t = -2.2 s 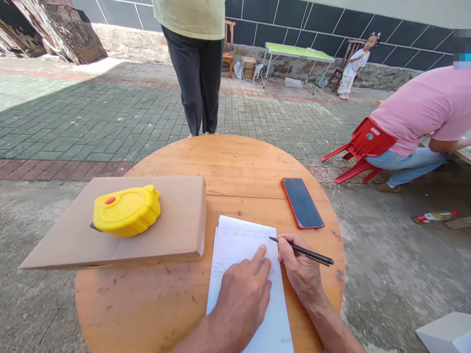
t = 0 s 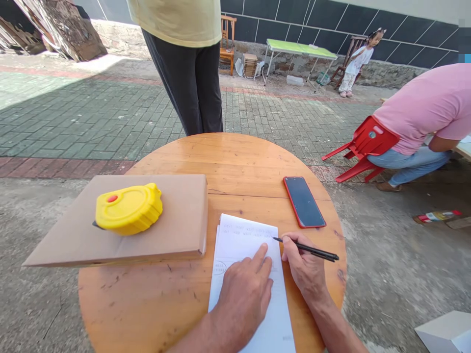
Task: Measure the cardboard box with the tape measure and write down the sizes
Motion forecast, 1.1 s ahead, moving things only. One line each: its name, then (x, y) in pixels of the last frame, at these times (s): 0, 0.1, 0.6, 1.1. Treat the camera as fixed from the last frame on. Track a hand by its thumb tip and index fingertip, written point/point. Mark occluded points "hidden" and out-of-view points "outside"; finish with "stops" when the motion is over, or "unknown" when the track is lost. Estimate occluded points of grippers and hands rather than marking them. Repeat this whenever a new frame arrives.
black pen: (306, 249) (305, 249) (308, 252) (270, 248)
left hand: (263, 279)/(273, 265) (263, 279)/(273, 265) (263, 279)/(274, 264) (261, 277)/(268, 273)
right hand: (285, 236)/(281, 243) (285, 236)/(282, 244) (288, 236)/(288, 229) (288, 238)/(272, 224)

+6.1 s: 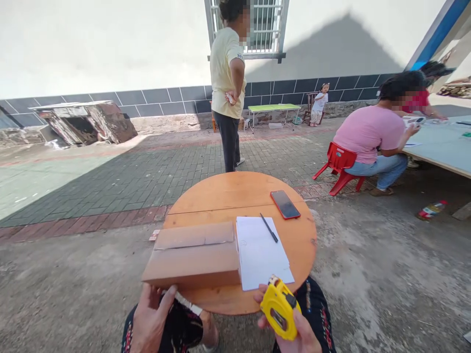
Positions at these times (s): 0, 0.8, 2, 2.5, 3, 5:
yellow tape measure: hidden (268, 299) (272, 352) (279, 320) (285, 287) (263, 207)
brown cardboard box: (193, 255) (197, 249) (206, 246) stops
left hand: (175, 281)/(163, 266) (183, 271)/(171, 261) outside/(244, 345) unknown

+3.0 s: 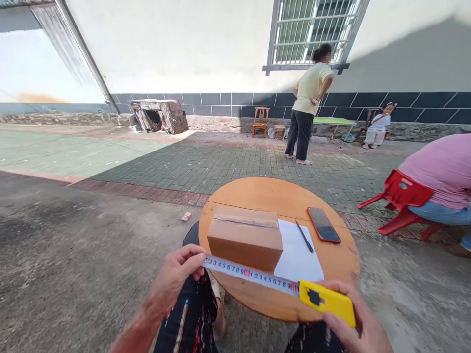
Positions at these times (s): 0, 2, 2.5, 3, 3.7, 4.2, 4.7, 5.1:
yellow tape measure: (327, 303) (305, 218) (298, 259) (248, 285) (246, 283) (243, 279) (243, 280) (257, 283)
left hand: (208, 255)/(208, 261) (221, 210)/(214, 219) (222, 192)/(221, 199) (249, 208)/(248, 212) (247, 210)/(247, 215) (246, 210)/(245, 216) (252, 210)/(247, 213) (245, 198)/(246, 196)

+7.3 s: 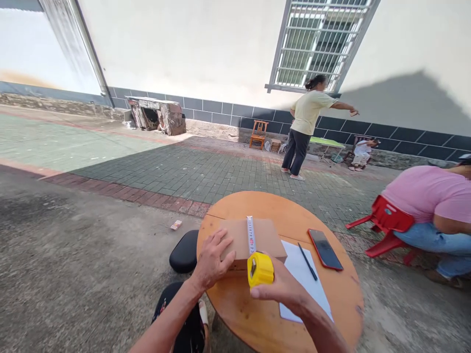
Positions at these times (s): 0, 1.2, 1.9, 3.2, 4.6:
yellow tape measure: (260, 270) (260, 277) (261, 278) outside (300, 341)
left hand: (232, 252)/(234, 241) (232, 250)/(235, 240) (232, 250)/(234, 240) (260, 246)/(257, 242) (233, 304)/(236, 291)
right hand: (250, 295)/(252, 268) (252, 305)/(254, 277) (254, 305)/(253, 276) outside/(267, 344) outside/(292, 307)

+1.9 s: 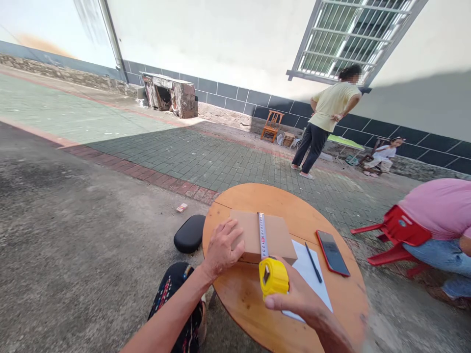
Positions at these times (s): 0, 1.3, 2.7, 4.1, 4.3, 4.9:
yellow tape measure: (274, 277) outside (307, 345) (254, 219) stops
brown cardboard box: (259, 238) (259, 238) (259, 238) (250, 233) (244, 228) (240, 228)
left hand: (241, 242)/(244, 232) (277, 245)/(271, 239) (241, 297)/(243, 284) (229, 256)/(217, 236) (225, 245)/(212, 226) (280, 316)/(289, 296)
right hand: (265, 304)/(263, 272) outside/(272, 341) outside/(303, 311) (279, 252)/(280, 237) (287, 250)/(285, 238) (315, 265)/(316, 267)

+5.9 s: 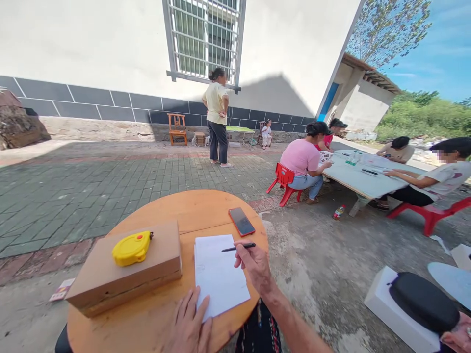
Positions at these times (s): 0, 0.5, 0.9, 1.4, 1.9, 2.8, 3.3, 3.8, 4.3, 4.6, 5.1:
black pen: (239, 247) (245, 255) (239, 252) (221, 243) (219, 237) (215, 237) (214, 236) (208, 240) stops
left hand: (205, 316)/(209, 298) (206, 314)/(210, 298) (202, 302)/(208, 288) (200, 268)/(206, 267) (199, 270)/(206, 264) stops
right hand: (238, 245)/(234, 248) (238, 250)/(235, 253) (231, 248)/(231, 250) (212, 242)/(212, 245) (210, 237)/(210, 241) (205, 237)/(207, 242) (205, 238)/(205, 242) (201, 241)/(201, 247) stops

